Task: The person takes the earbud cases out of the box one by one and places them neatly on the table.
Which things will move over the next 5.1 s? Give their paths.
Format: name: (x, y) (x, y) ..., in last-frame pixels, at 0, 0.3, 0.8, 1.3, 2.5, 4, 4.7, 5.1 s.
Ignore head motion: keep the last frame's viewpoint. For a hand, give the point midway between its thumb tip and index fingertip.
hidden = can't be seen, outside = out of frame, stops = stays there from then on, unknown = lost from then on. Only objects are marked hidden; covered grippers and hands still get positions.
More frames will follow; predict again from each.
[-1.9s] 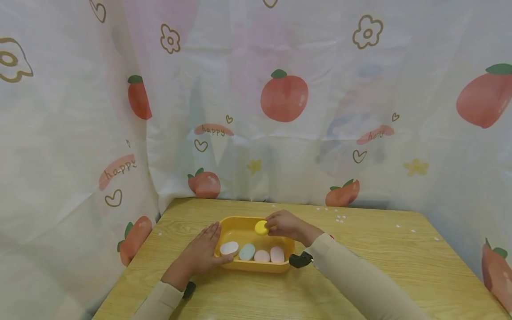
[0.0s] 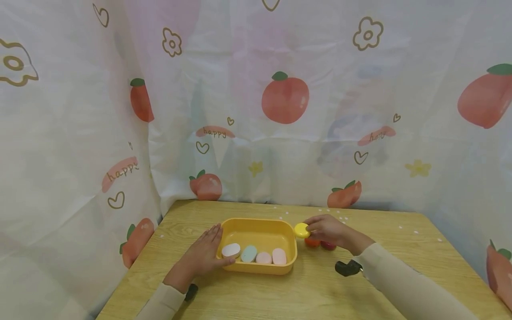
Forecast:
yellow round earbud case: (302, 230) (308, 231) (318, 231) (327, 232) (344, 238) (346, 244) stops
right hand: (313, 226) (319, 226) (329, 226) (338, 228) (356, 235) (359, 242) (360, 242) (361, 238)

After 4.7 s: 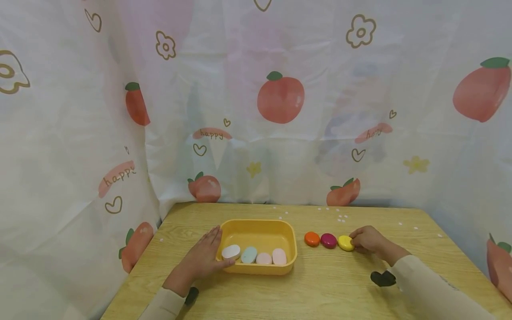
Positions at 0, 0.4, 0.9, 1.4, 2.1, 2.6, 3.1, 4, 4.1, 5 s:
right hand: (359, 240) (360, 236) (353, 229) (339, 225) (318, 220) (298, 221) (285, 225) (272, 235) (270, 238) (260, 250)

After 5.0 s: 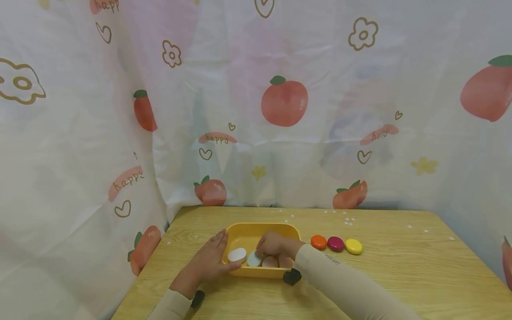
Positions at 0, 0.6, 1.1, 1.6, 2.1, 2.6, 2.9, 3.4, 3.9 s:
light blue oval earbud case: (254, 259) (254, 261) (253, 261) (252, 260) (253, 258) (257, 252) (258, 248) (265, 246) (270, 243)
right hand: (265, 253) (262, 256) (258, 257) (258, 258) (259, 252) (262, 245) (265, 241) (271, 241) (276, 238)

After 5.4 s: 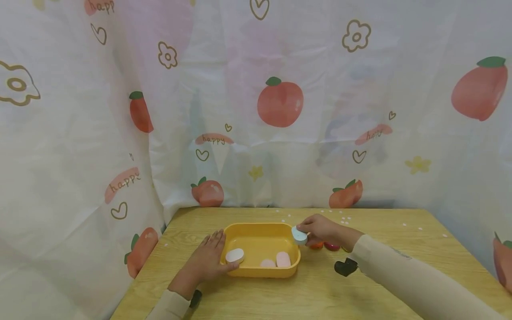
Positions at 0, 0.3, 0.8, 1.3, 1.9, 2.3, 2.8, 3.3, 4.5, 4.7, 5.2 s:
light blue oval earbud case: (299, 235) (308, 234) (318, 234) (332, 233) (347, 231) (352, 231) (358, 234) (363, 237) (365, 242) stops
right hand: (305, 230) (313, 229) (323, 228) (337, 225) (352, 223) (358, 223) (364, 226) (370, 228) (372, 234) stops

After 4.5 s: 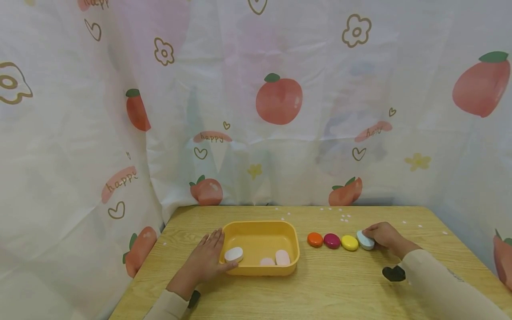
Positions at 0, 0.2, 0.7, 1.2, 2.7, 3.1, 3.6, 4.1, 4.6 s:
right hand: (371, 232) (372, 231) (372, 232) (374, 230) (338, 216) (324, 218) (311, 221) (301, 224) (296, 225)

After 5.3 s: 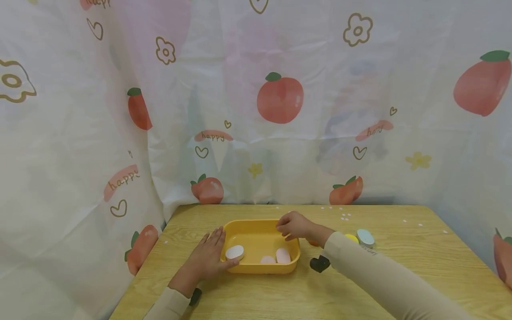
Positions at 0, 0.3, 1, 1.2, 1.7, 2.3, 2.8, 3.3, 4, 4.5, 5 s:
pink oval earbud case: (283, 256) (283, 256) (283, 256) (283, 256) (279, 258) (278, 258) (276, 259) (273, 256) (271, 250) (271, 244) (276, 240)
right hand: (286, 228) (281, 232) (277, 243) (276, 247) (277, 251) (277, 255) (277, 256) (277, 252) (277, 246) (277, 240) (283, 237)

